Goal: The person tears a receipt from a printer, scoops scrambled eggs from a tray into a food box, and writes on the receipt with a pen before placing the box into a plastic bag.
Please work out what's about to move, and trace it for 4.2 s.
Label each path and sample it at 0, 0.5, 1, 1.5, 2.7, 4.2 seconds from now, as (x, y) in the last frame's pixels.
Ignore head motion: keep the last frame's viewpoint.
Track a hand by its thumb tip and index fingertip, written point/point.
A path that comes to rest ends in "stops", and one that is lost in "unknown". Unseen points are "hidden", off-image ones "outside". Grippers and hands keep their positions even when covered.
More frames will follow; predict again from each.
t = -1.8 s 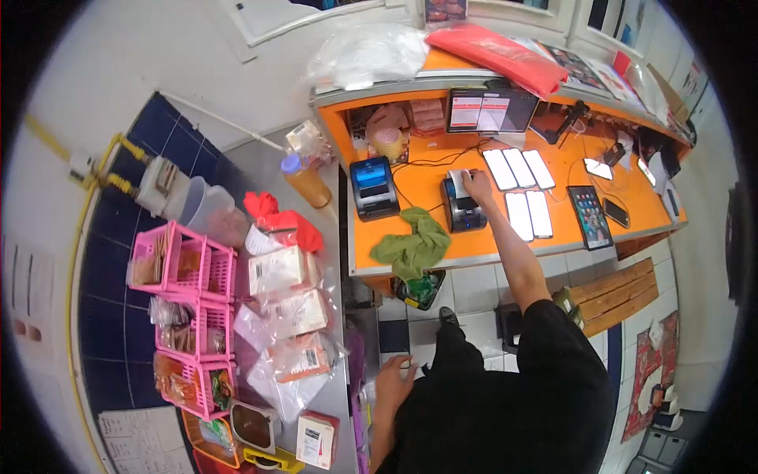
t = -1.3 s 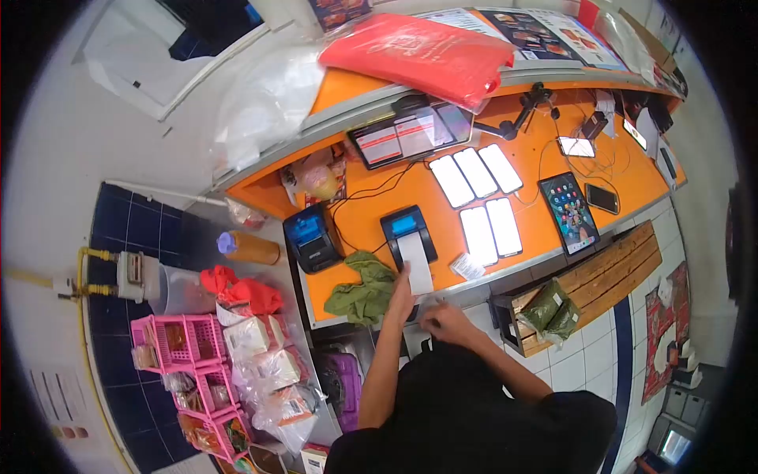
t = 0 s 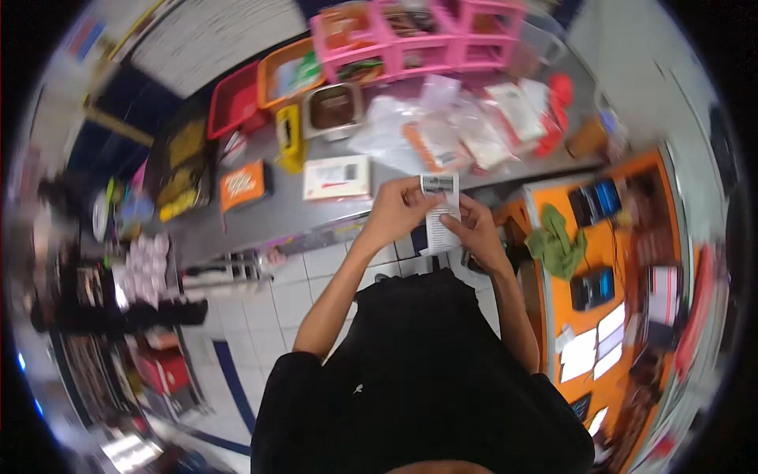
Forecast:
white paper receipt: (441, 213) (179, 228) (146, 171) (162, 207) (175, 178) (256, 196)
left hand: (443, 199)/(438, 199) (200, 194)/(205, 187) (167, 161)/(174, 163) (120, 316)/(111, 312) (209, 322)/(205, 313) (251, 196)/(247, 161)
right hand: (442, 220)/(438, 200) (240, 246)/(213, 217) (204, 192)/(183, 179) (194, 204)/(181, 199) (208, 187)/(200, 163) (286, 212)/(276, 195)

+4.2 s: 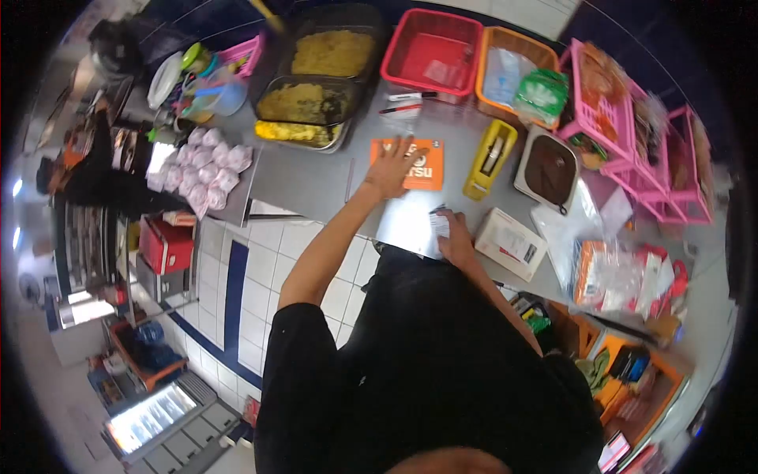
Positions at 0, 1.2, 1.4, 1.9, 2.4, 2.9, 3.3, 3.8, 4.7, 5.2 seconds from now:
white paper receipt: (439, 228) (451, 185) (451, 181) (422, 173) (368, 166) (314, 158) (284, 156) (275, 157) (323, 159) (432, 171)
left hand: (407, 191)/(429, 151) (438, 224)/(427, 218) (435, 223)/(424, 218) (413, 221)/(400, 217) (369, 213)/(352, 205) (324, 206)/(307, 196) (300, 202)/(283, 191) (293, 201)/(277, 191) (328, 203)/(313, 190) (417, 216)/(401, 201)
right hand: (440, 238)/(440, 213) (456, 194)/(454, 148) (455, 194)/(452, 144) (436, 185)/(422, 135) (388, 174)/(364, 125) (337, 162)/(311, 120) (308, 159)/(280, 119) (298, 159)/(269, 122) (336, 161)/(324, 121) (441, 173)/(440, 129)

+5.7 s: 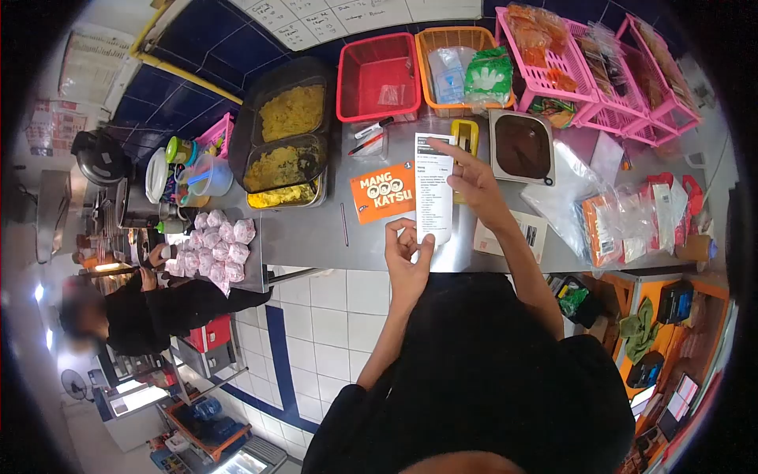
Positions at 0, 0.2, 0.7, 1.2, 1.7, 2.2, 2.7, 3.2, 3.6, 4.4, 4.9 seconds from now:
white paper receipt: (434, 190) (437, 187) (430, 217) (432, 233) (410, 234) (397, 231) stops
left hand: (431, 236)/(414, 225) (434, 235)/(417, 224) (396, 235)/(384, 215) (377, 216)/(391, 179) (371, 194)/(397, 167) (375, 181)/(395, 161) (387, 208)/(393, 182) (378, 192)/(391, 173) (370, 148)/(362, 144) (405, 257)/(402, 238) (412, 252)/(402, 236)
right hand: (451, 186)/(430, 143) (454, 184)/(434, 143) (437, 216)/(431, 195) (435, 235)/(439, 220) (412, 238)/(413, 224) (398, 231)/(399, 218) (397, 236)/(400, 213) (397, 236)/(398, 209) (393, 237)/(403, 213) (446, 299)/(458, 276) (556, 398)/(560, 390)

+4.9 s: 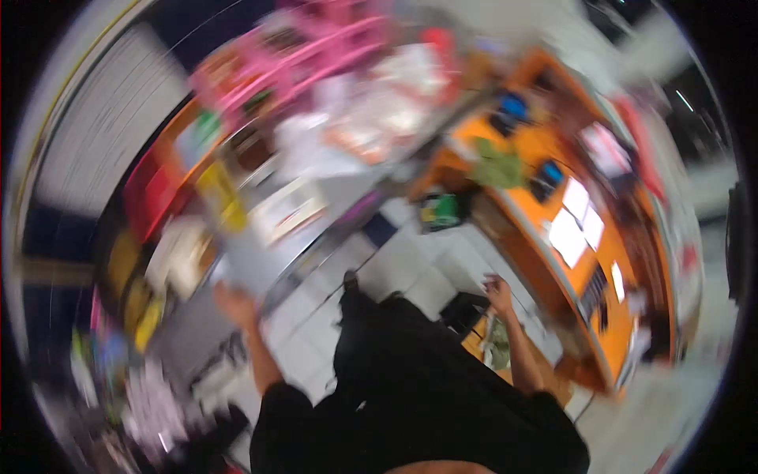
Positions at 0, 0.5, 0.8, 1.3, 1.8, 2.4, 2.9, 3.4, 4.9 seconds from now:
left hand: (239, 288)/(223, 282) (249, 232)/(236, 227) (546, 143)/(540, 139) (597, 149)/(595, 128) (594, 147)/(589, 129) (527, 228)/(525, 226) (367, 274)/(368, 281) (409, 241)/(409, 242) (381, 272)/(380, 267)
right hand: (489, 284)/(486, 275) (548, 246)/(546, 244) (551, 253)/(548, 251) (565, 287)/(562, 287) (587, 260)/(584, 259) (586, 200)/(586, 198) (598, 168)/(599, 161) (595, 176)/(597, 166) (439, 255)/(438, 256)

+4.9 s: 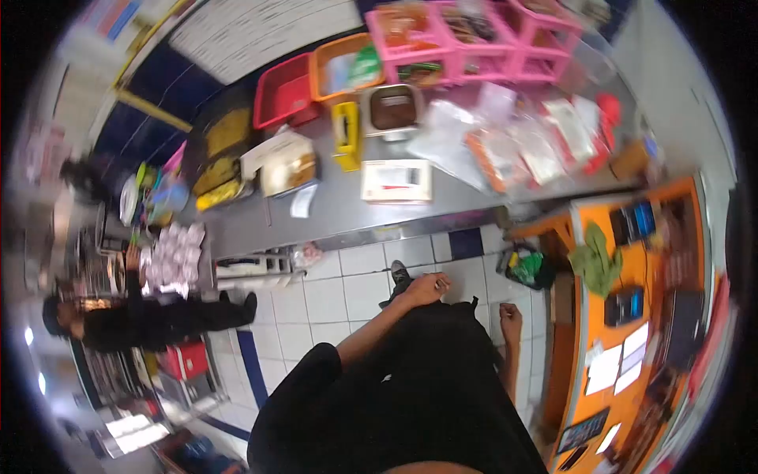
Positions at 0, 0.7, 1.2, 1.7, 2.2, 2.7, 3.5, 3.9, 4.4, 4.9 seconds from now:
clear sachet of brown sauce: hidden hidden hidden hidden (490, 47) (442, 63) (327, 121) (293, 150) (293, 159) (293, 159)
small clear sachet of green garnish: hidden (306, 79) (306, 79) (306, 79) (306, 79) (306, 79) (306, 79) (306, 79) (313, 77) (263, 96)
left hand: (443, 286)/(445, 281) (311, 209)/(304, 196) (322, 210)/(314, 203) (455, 38)/(455, 37) (459, 16)/(454, 18) (411, 121)/(415, 121) (304, 306)/(307, 306) (284, 275)/(286, 272) (307, 318)/(311, 322) (269, 249)/(274, 248)
right hand: (499, 305)/(497, 305) (377, 238)/(376, 234) (441, 81)/(436, 74) (489, 34)/(490, 26) (504, 40)/(503, 31) (461, 32)/(460, 31) (281, 102)/(280, 101) (255, 135)/(255, 133) (311, 79)/(311, 73) (255, 88)/(258, 85)

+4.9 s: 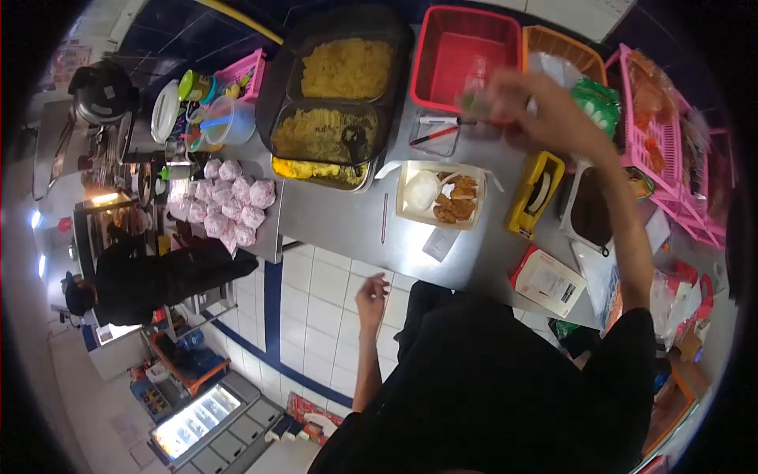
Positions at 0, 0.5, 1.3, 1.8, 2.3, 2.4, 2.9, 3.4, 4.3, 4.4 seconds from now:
black mesh food cover: (335, 85) (334, 83) outside outside outside outside stops
black serving spoon: hidden (342, 158) (342, 158) (342, 158) (342, 158) (342, 158) (319, 148) (317, 167) (337, 181) (341, 178)
small clear sachet of green garnish: (475, 97) (442, 193) (454, 189) stops
left hand: (379, 280)/(383, 275) (313, 148)/(324, 161) outside outside outside outside/(270, 3) (318, 153)/(318, 147) (315, 177)/(318, 172) (336, 180)/(335, 180) (341, 179)/(344, 177)
right hand: (496, 107)/(500, 101) (416, 195)/(412, 180) (316, 235)/(319, 229) (321, 205)/(329, 213) (333, 205)/(334, 209) (333, 204)/(332, 208) (340, 200)/(343, 199) (332, 193)/(320, 194) (346, 202)/(334, 197) (357, 204)/(349, 201)

